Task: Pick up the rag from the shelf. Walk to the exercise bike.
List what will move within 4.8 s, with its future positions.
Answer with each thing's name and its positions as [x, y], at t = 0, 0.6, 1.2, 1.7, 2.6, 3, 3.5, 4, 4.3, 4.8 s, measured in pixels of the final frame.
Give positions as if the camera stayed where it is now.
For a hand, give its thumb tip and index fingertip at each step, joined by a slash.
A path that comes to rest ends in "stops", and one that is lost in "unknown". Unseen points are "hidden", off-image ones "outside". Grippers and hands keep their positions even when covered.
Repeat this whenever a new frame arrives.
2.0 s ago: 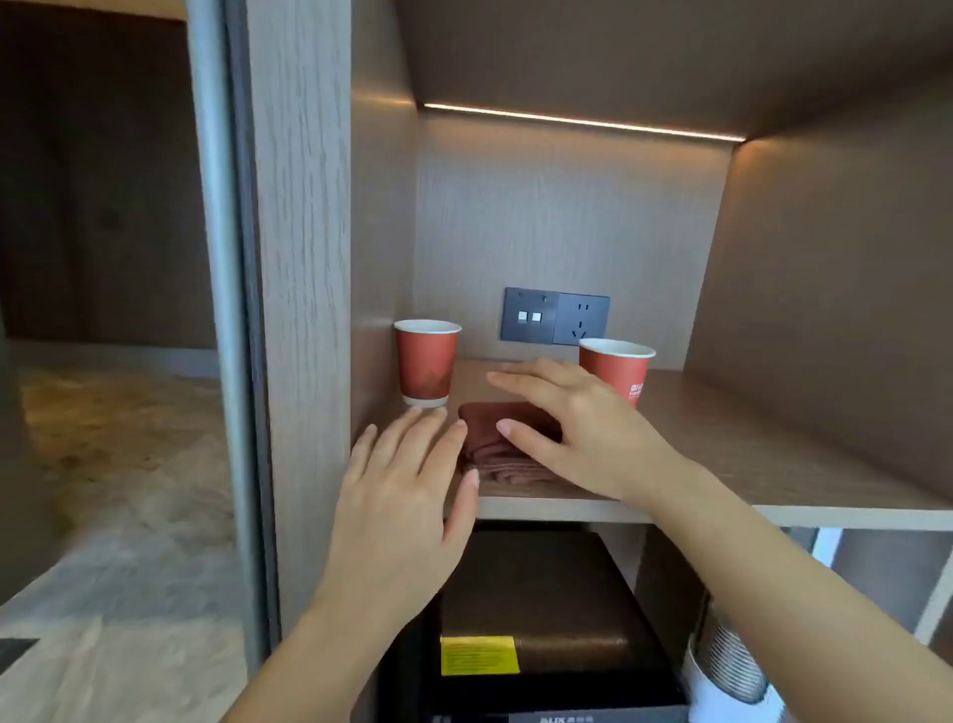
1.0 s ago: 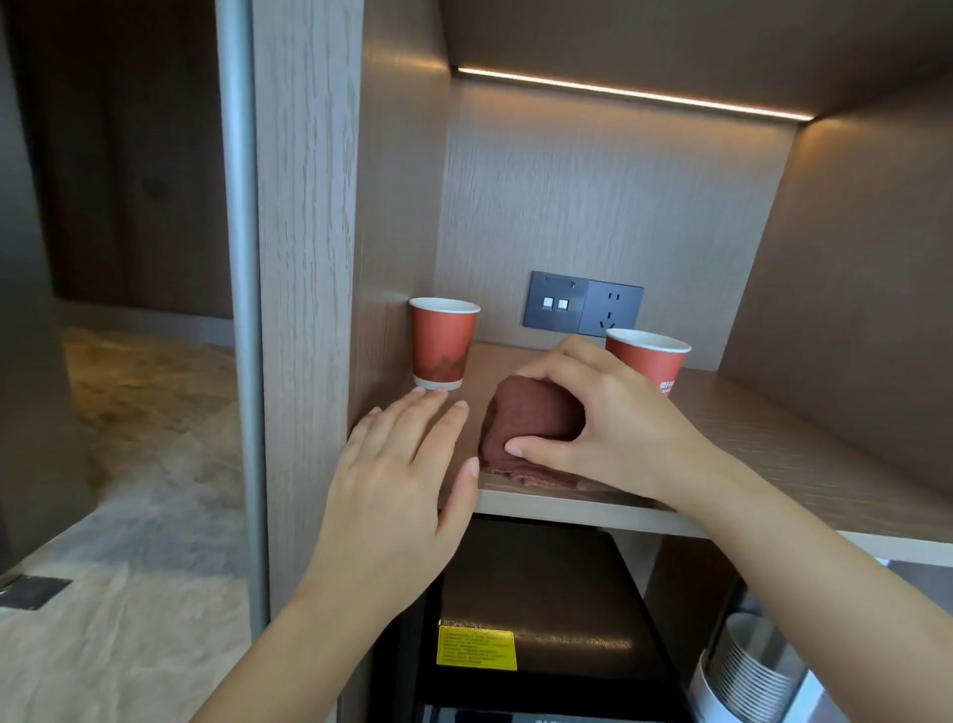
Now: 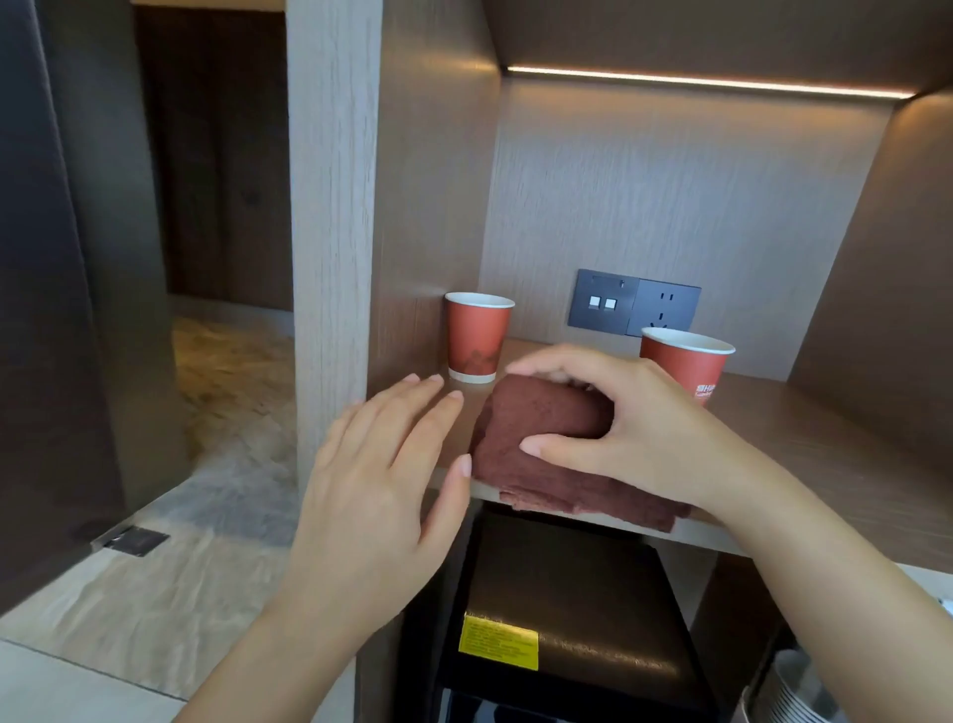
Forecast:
dark brown folded rag: [557, 444] [163, 636] hidden hidden hidden hidden hidden hidden hidden hidden
left hand: [458, 450]/[448, 397] outside unknown
right hand: [521, 444]/[499, 376] [68, 618]/[56, 513] unknown

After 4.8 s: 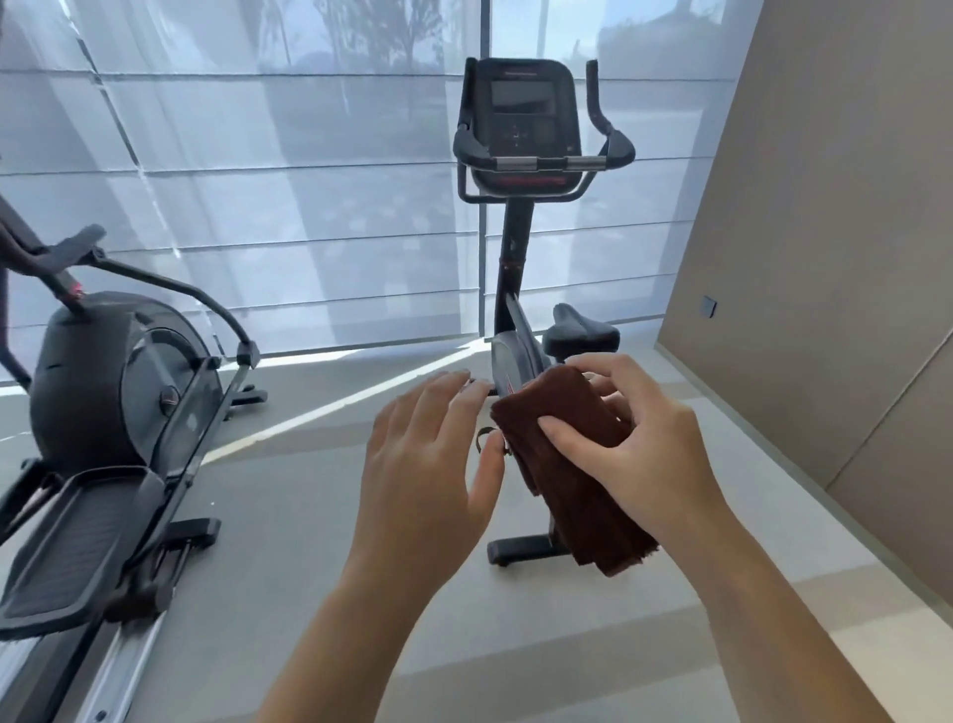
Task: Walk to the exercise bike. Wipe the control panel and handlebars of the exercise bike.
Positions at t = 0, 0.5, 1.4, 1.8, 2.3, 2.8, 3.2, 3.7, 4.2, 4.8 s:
dark brown folded rag: [575, 464] [432, 269] [449, 173] [487, 137] [490, 145] [486, 145] [475, 146] [473, 146] [471, 136] [473, 133]
left hand: [494, 426]/[479, 381] [394, 255]/[392, 242] [430, 169]/[431, 162] [462, 136]/[466, 131] [461, 143]/[466, 139] [463, 146]/[468, 141] [458, 149]/[462, 145] stops
right hand: [537, 423]/[557, 365] [419, 251]/[430, 227] [443, 162]/[453, 150] [485, 128]/[492, 115] [483, 143]/[491, 130] [479, 146]/[484, 134] [468, 153]/[474, 132] [470, 151]/[469, 136] [465, 137]/[462, 120] [464, 136]/[463, 117]

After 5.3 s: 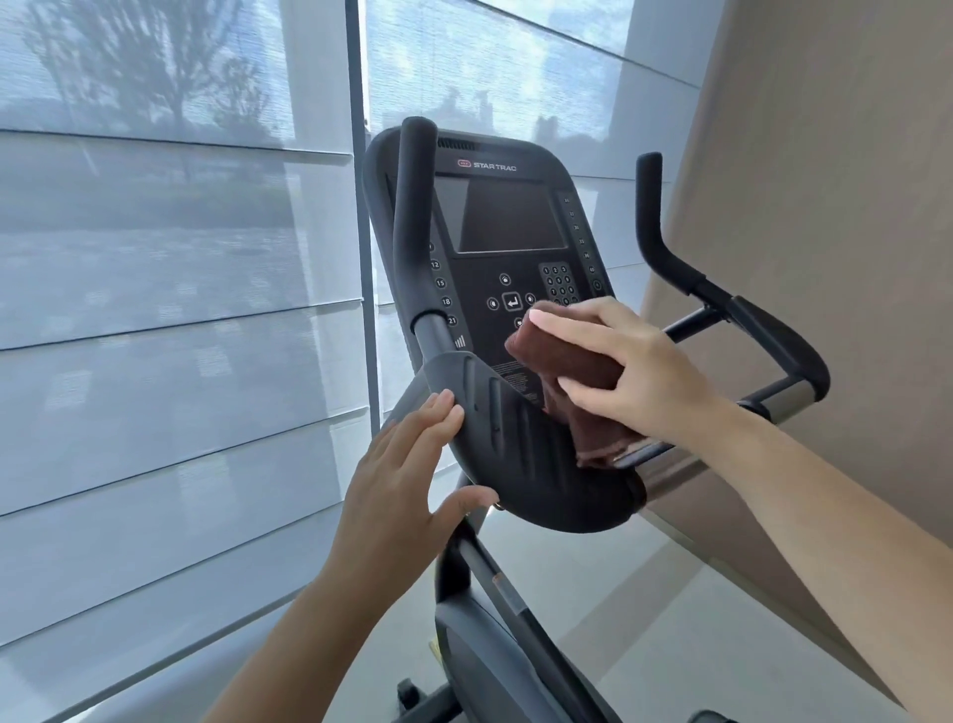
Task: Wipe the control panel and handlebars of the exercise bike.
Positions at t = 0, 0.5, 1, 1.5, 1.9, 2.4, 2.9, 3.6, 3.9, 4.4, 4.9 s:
dark brown folded rag: [569, 371] [507, 375] [564, 412] [510, 376] [524, 380] [495, 454] [486, 438] [526, 414] [607, 421] [548, 396] [527, 406]
left hand: [497, 471]/[458, 407] [497, 470]/[458, 405] [498, 474]/[459, 407] [499, 477]/[460, 405] [471, 473]/[457, 411] [448, 439]/[447, 372] [440, 419]/[447, 374] [468, 460]/[445, 368] [473, 462]/[443, 368] [471, 459]/[444, 367] [466, 453]/[444, 366]
right hand: [563, 377]/[532, 309] [482, 401]/[454, 327] [550, 431]/[515, 365] [485, 387]/[455, 329] [505, 383]/[487, 312] [483, 488]/[459, 412] [470, 456]/[461, 380] [512, 420]/[478, 353] [590, 414]/[555, 340] [510, 403]/[500, 326] [496, 420]/[482, 340]

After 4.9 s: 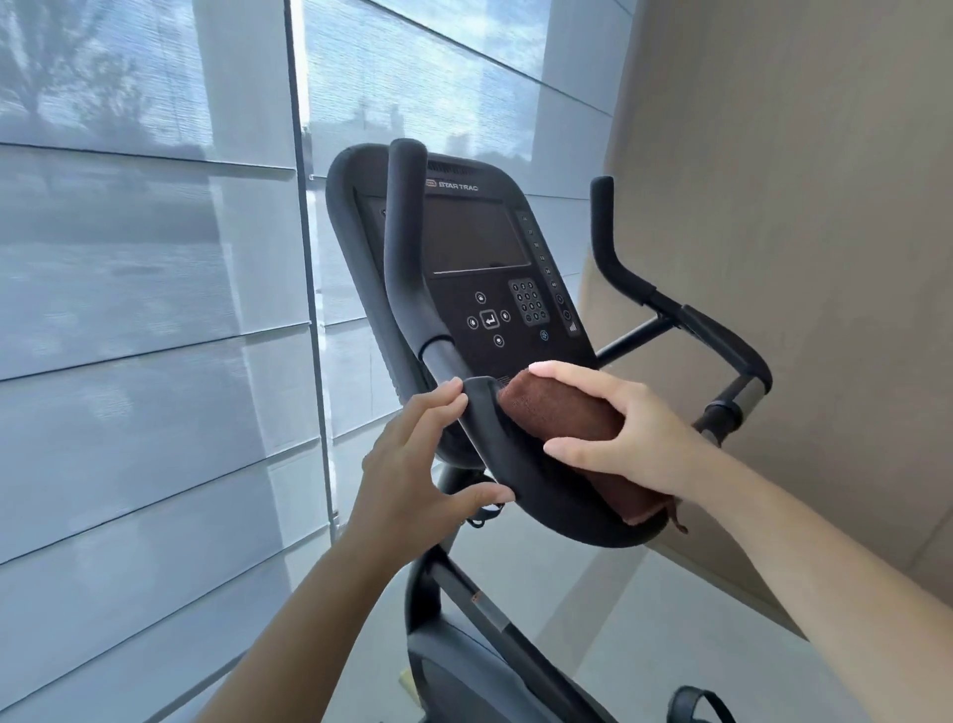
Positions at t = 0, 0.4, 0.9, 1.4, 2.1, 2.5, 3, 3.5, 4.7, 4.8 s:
dark brown folded rag: [575, 428] [511, 392] [468, 323] [435, 196] [429, 185] [422, 278] [417, 314] [429, 193] [366, 203] [371, 180]
left hand: [514, 481]/[470, 393] [455, 420]/[452, 359] [409, 366]/[406, 313] [408, 320]/[389, 234] [411, 322]/[391, 238] [408, 315]/[396, 244] [407, 331]/[400, 255] [388, 288]/[396, 208] [364, 278]/[397, 213] [360, 277]/[396, 219]
right hand: [541, 444]/[523, 366] [487, 396]/[477, 331] [448, 321]/[450, 263] [416, 175]/[440, 126] [405, 170]/[425, 116] [399, 291]/[386, 236] [409, 336]/[401, 272] [412, 175]/[436, 125] [375, 200]/[370, 148] [378, 174]/[372, 122]

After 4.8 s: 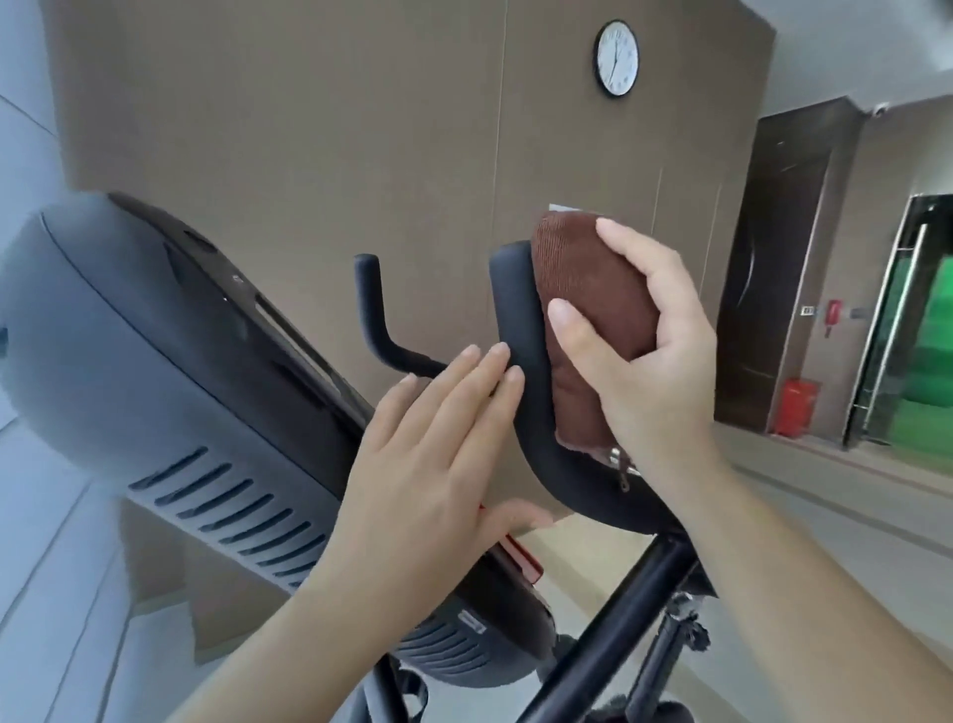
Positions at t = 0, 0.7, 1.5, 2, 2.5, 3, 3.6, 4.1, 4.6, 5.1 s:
dark brown folded rag: [594, 319] [505, 320] [516, 456] [517, 411] [566, 522] [658, 589] [664, 486] [773, 477] [750, 498] [768, 500]
left hand: [556, 492]/[500, 368] [441, 499]/[390, 488] [433, 543]/[386, 483] [429, 535]/[384, 483] [432, 525]/[385, 485] [489, 542]/[460, 506] [594, 503]/[593, 455] [679, 505]/[651, 477] [685, 485]/[645, 480] [678, 474]/[647, 484]
right hand: [555, 305]/[594, 225] [459, 332]/[487, 254] [498, 493]/[492, 428] [478, 414]/[502, 347] [523, 515]/[576, 467] [619, 587]/[661, 530] [618, 474]/[627, 406] [723, 458]/[722, 409] [712, 480]/[692, 440] [734, 485]/[718, 451]

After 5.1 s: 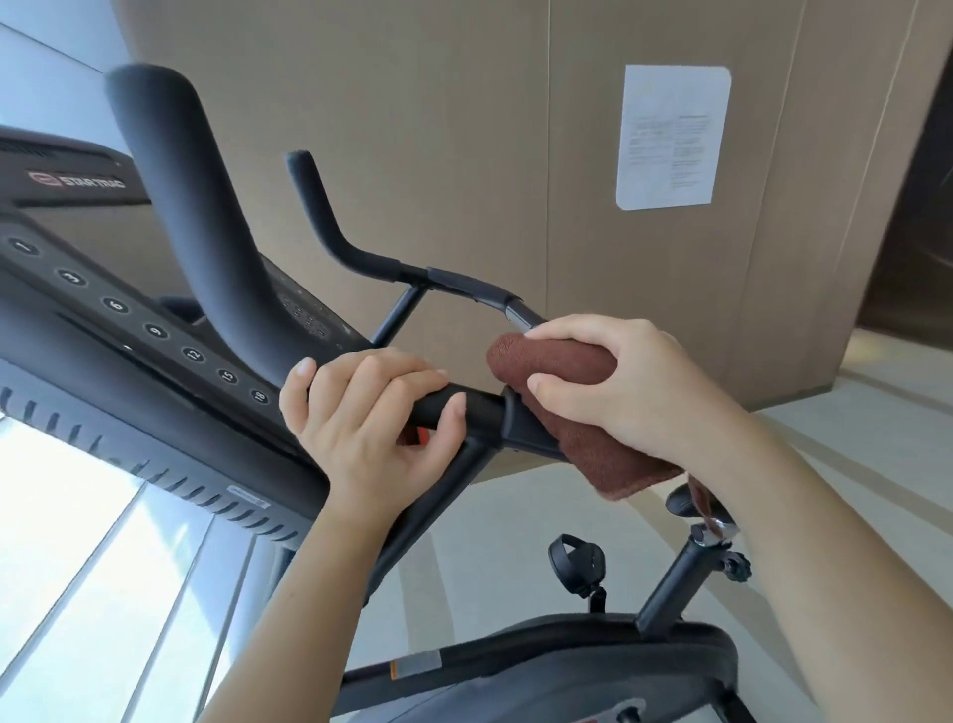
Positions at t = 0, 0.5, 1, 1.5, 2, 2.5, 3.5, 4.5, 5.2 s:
dark brown folded rag: [576, 400] [692, 417] [630, 393] [679, 393] [666, 389] [611, 350] [628, 366] [637, 369] [624, 370]
left hand: [440, 362]/[431, 376] [500, 398]/[458, 383] [571, 425]/[512, 403] [680, 442]/[617, 432] [655, 419]/[615, 414] [659, 418]/[619, 413] [648, 406]/[634, 402] [644, 396]/[623, 405] [649, 398]/[623, 410]
right hand: [530, 379]/[517, 338] [639, 408]/[619, 370] [593, 379]/[565, 348] [666, 386]/[642, 345] [651, 379]/[620, 344] [597, 345]/[576, 322] [627, 356]/[583, 356] [634, 366]/[616, 350] [620, 388]/[626, 356]

